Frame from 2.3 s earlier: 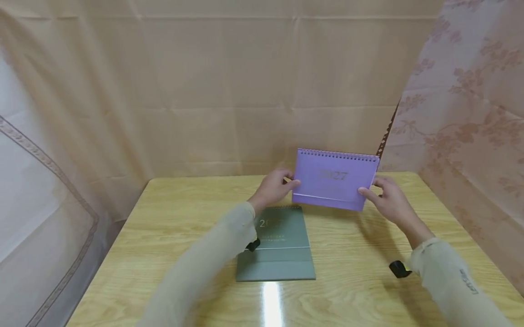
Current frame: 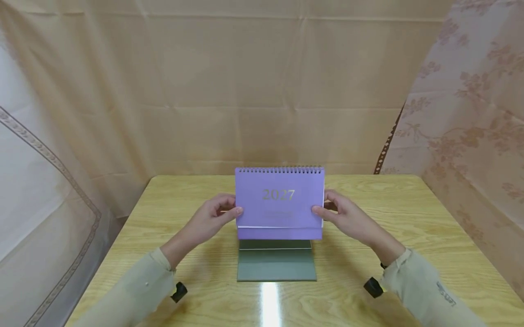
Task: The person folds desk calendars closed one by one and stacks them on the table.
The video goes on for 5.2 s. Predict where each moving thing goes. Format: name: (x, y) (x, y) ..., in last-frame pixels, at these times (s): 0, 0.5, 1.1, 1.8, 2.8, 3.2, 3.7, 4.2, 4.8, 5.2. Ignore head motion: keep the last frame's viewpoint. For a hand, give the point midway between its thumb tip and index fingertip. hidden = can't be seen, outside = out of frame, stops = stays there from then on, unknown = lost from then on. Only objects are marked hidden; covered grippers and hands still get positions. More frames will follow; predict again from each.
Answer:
purple 2027 desk calendar: (280, 203) (281, 205) (280, 203) (282, 208) (280, 214) (280, 214) (279, 219) (280, 222) (279, 226) (277, 229)
left hand: (243, 211) (243, 213) (245, 211) (245, 206) (247, 201) (248, 201) (246, 203) (247, 205) (247, 209) (247, 212)

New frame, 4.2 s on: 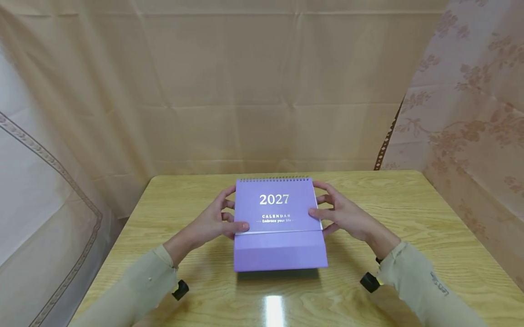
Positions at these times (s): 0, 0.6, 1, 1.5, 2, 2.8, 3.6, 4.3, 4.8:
purple 2027 desk calendar: (278, 222) (277, 225) (275, 228) (275, 231) (275, 233) (276, 236) stops
left hand: (244, 205) (245, 209) (245, 212) (248, 217) (248, 221) (249, 224) (249, 228) stops
right hand: (310, 197) (309, 203) (307, 207) (304, 211) (303, 213) (304, 219) unknown

